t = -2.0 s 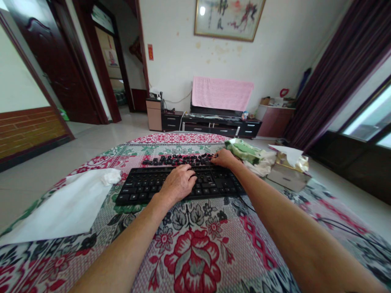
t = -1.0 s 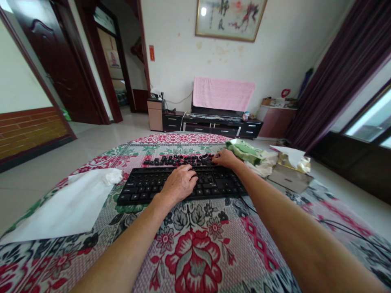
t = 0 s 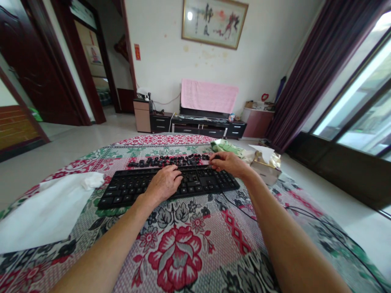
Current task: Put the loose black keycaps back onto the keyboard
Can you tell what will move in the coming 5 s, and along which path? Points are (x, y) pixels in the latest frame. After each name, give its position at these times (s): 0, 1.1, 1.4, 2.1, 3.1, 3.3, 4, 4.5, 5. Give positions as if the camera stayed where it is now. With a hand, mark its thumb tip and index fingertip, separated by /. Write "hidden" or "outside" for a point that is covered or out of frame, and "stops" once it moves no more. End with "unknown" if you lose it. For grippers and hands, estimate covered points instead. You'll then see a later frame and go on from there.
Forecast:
black and metal keycap puller: (216, 158) (211, 162) (213, 162) (214, 160) (211, 157) (200, 162) (202, 159) (194, 166) (207, 154)
left hand: (181, 176)/(182, 175) (182, 175)/(183, 176) (182, 176)/(182, 176) (181, 176)/(182, 175) (182, 176)/(182, 174) (186, 178)/(186, 170) (184, 177)/(182, 177) (186, 177)/(187, 173) (183, 178)/(186, 167)
right hand: (212, 162)/(209, 162) (206, 165)/(207, 168) (208, 165)/(208, 170) (208, 164)/(209, 169) (205, 162)/(205, 164) (192, 165)/(193, 168) (197, 164)/(194, 164) (186, 176)/(186, 178) (205, 159)/(207, 160)

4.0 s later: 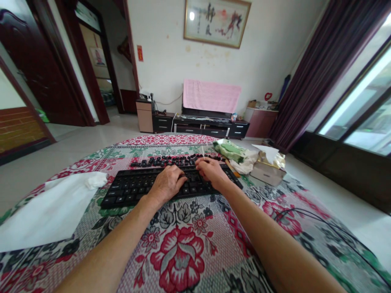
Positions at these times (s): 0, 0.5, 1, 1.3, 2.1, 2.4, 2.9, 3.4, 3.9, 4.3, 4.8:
black and metal keycap puller: (204, 160) (196, 166) (209, 154) (208, 154) (207, 154) (213, 154) (225, 156) (219, 160) (217, 160) stops
left hand: (185, 177)/(183, 177) (188, 178)/(189, 173) (184, 178)/(188, 167) (185, 178)/(188, 169) unknown
right hand: (198, 164)/(195, 164) (188, 176)/(187, 179) (206, 159)/(209, 161) stops

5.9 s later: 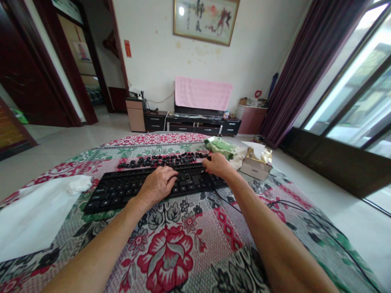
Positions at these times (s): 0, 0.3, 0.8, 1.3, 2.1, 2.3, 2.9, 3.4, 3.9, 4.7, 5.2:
black and metal keycap puller: (198, 157) (195, 157) (201, 156) (199, 155) (194, 156) (187, 163) (186, 165) (204, 152) (201, 154) (214, 149) (215, 154)

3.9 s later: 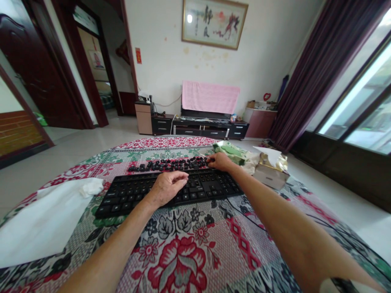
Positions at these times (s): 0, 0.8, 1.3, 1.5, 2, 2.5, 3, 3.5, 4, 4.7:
black and metal keycap puller: (211, 159) (225, 154) (227, 160) (226, 160) (225, 163) (224, 165) (223, 167) (224, 167) (227, 168) (198, 174)
right hand: (211, 165)/(208, 162) (227, 148)/(222, 153) (222, 165)/(219, 164) (220, 164)/(221, 166) (221, 168)/(219, 170) (219, 167)/(221, 172) (219, 171)/(219, 172) (218, 166)/(222, 174) (221, 167)/(222, 175) (194, 169)/(193, 178)

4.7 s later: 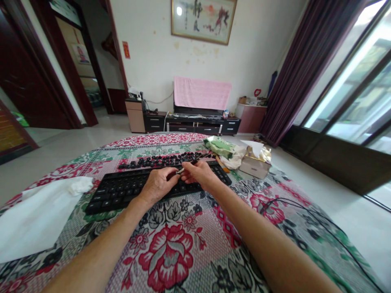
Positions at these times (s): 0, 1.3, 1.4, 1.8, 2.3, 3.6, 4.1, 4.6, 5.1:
black and metal keycap puller: (186, 168) (194, 160) (190, 165) (187, 168) (206, 152) (222, 157) (220, 156) (216, 158) (215, 159)
right hand: (183, 163)/(182, 171) (190, 166)/(186, 170) (183, 172)/(184, 178) (182, 176)/(186, 182) (203, 156)/(207, 157) (215, 160)/(215, 161) (214, 158)/(216, 160) (212, 160)/(215, 166) (211, 160)/(213, 167)

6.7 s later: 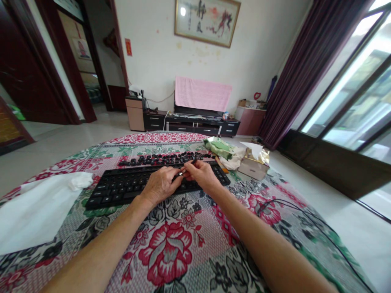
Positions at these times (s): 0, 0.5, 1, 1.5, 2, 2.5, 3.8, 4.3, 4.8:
black and metal keycap puller: (187, 168) (189, 169) (187, 168) (207, 148) (209, 151) (208, 152) hidden (207, 152) (218, 150)
right hand: (185, 163)/(184, 168) (190, 162)/(185, 168) (182, 175)/(182, 178) (203, 154)/(203, 155) (208, 157)/(209, 158) (208, 158)/(209, 155) unknown

